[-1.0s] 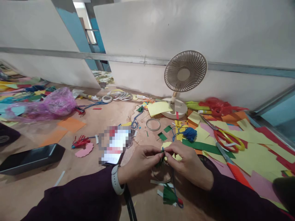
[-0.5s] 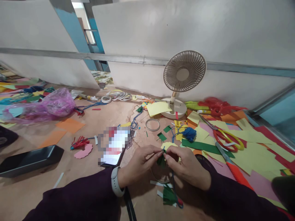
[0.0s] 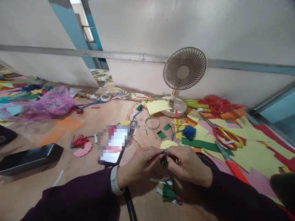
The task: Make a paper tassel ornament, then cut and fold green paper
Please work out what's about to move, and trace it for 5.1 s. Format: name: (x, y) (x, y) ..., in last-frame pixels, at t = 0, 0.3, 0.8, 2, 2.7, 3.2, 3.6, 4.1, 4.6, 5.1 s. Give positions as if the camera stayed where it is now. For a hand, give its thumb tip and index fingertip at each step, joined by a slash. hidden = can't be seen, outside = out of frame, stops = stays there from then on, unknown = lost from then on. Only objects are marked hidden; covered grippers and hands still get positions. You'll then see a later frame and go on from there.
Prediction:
green paper tassel on blue yarn: (164, 160) (165, 161) (165, 165) (159, 149) (154, 148) (153, 148) (152, 147) (153, 147) (151, 142) (153, 145)
red paper strip: (177, 114) (177, 114) (177, 114) (177, 114) (177, 114) (177, 114) (175, 114) (177, 111) (171, 139) (163, 152)
left hand: (162, 156)/(168, 155) (161, 161)/(169, 156) (162, 160)/(168, 162) (160, 158)/(168, 150) (163, 150)/(161, 150) (163, 149)/(160, 150) (163, 147)/(159, 149) (160, 146)/(160, 146) (152, 138)/(155, 137) (157, 140)/(159, 139)
right hand: (169, 157)/(173, 163) (171, 161)/(172, 166) (171, 160)/(174, 167) (166, 149)/(167, 158) (164, 148)/(167, 155) (161, 146)/(163, 151) (176, 118)/(178, 114) (181, 110)/(182, 112) (179, 139)/(178, 145) (170, 152)/(172, 150)

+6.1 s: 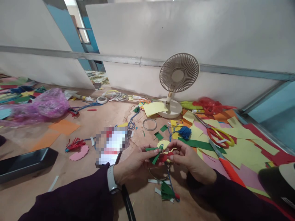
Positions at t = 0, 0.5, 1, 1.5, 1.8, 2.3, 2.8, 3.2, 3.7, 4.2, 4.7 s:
green paper tassel on blue yarn: (155, 154) (156, 156) (155, 152) (154, 150) (151, 147) (152, 147) (155, 152) (156, 155) (160, 160) stops
red paper strip: (165, 157) (169, 155) (167, 146) (166, 150) (166, 150) (166, 148) (174, 152) (170, 166) (172, 171) (174, 171) (172, 169)
left hand: (161, 151)/(160, 151) (161, 155)/(161, 155) (161, 152)/(163, 149) (158, 148)/(160, 146) (154, 144)/(158, 139) (154, 143)/(157, 140) (161, 150)/(160, 151) (162, 154)/(156, 148) (164, 160)/(158, 153) (165, 159)/(160, 151) (165, 160)/(162, 153)
right hand: (167, 157)/(170, 148) (173, 153)/(168, 147) (167, 151)/(170, 149) (168, 152)/(171, 154) (168, 152)/(170, 152) (169, 151)/(168, 150) (174, 149)/(176, 145) (167, 161)/(168, 159) (167, 163)/(167, 160) (168, 163)/(167, 161) (168, 160)/(167, 159)

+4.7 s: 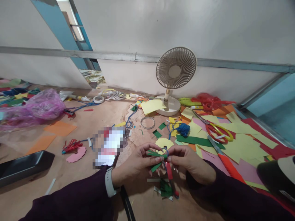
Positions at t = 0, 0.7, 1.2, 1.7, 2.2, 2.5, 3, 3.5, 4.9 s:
green paper tassel on blue yarn: (157, 157) (156, 158) (156, 159) (156, 159) (155, 156) (156, 156) (156, 155) (155, 151) (157, 161)
right hand: (165, 159)/(165, 158) (165, 160)/(165, 158) (165, 161)/(165, 159) (165, 161)/(164, 160) (164, 160)/(165, 158) (163, 158)/(164, 156) (163, 159)/(161, 151) (162, 158)/(160, 148) (167, 159)/(164, 161)

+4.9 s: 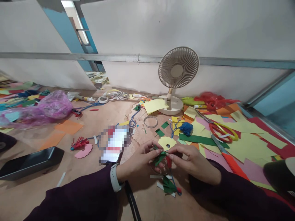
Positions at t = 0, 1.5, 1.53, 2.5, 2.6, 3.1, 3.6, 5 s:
red paper strip: (169, 161) (169, 160) (169, 160) (168, 169) (168, 169) (167, 171) (167, 169) (167, 158)
left hand: (163, 150)/(161, 150) (165, 153)/(162, 149) (165, 153)/(162, 149) (164, 155)/(161, 155) (165, 156)/(162, 155) (163, 157)/(164, 155) (164, 157)/(163, 155) (161, 150)/(162, 150)

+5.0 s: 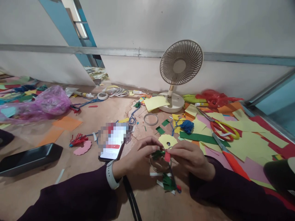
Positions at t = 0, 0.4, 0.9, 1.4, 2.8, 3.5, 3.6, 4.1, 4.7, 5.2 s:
green paper tassel on blue yarn: (159, 155) (160, 161) (159, 163) (159, 160) (160, 158) (161, 162) (161, 162) (155, 145) (156, 147) (159, 153)
red paper strip: (167, 157) (169, 163) (169, 163) (168, 160) (168, 157) (169, 160) (170, 161) (168, 155) (165, 148) (168, 152)
left hand: (162, 148)/(162, 148) (165, 155)/(164, 152) (165, 156)/(167, 156) (165, 157)/(167, 155) (167, 161)/(161, 154) (168, 165)/(161, 159) (168, 166)/(161, 159) (157, 142)/(155, 139) (162, 148)/(159, 147) (165, 152)/(164, 147)
right hand: (173, 155)/(166, 154) (177, 157)/(168, 157) (174, 157)/(168, 158) (173, 160)/(169, 159) (169, 152)/(170, 153) (166, 152)/(171, 155) (164, 153)/(170, 156) (170, 153)/(162, 146) (167, 156)/(166, 157) (170, 157)/(169, 158)

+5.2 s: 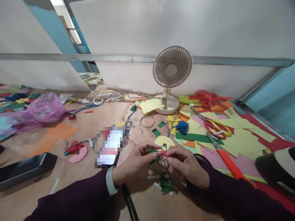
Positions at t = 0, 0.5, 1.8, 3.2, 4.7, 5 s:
green paper tassel on blue yarn: (155, 155) (157, 154) (168, 183) hidden (168, 185) (169, 185)
red paper strip: (163, 153) (164, 150) (175, 182) hidden (170, 171) (170, 170)
green paper tassel with red band: (167, 185) (167, 185) (167, 185) (172, 192) (173, 186) (172, 188)
left hand: (160, 154)/(159, 149) (159, 155)/(160, 153) (158, 189)/(169, 189) (176, 205)/(175, 195) (166, 166)/(164, 164) (173, 181)/(167, 168)
right hand: (165, 159)/(164, 159) (166, 153)/(165, 154) (172, 178)/(183, 188) (173, 148)/(175, 150) (171, 174)/(172, 169) (171, 172)/(173, 168)

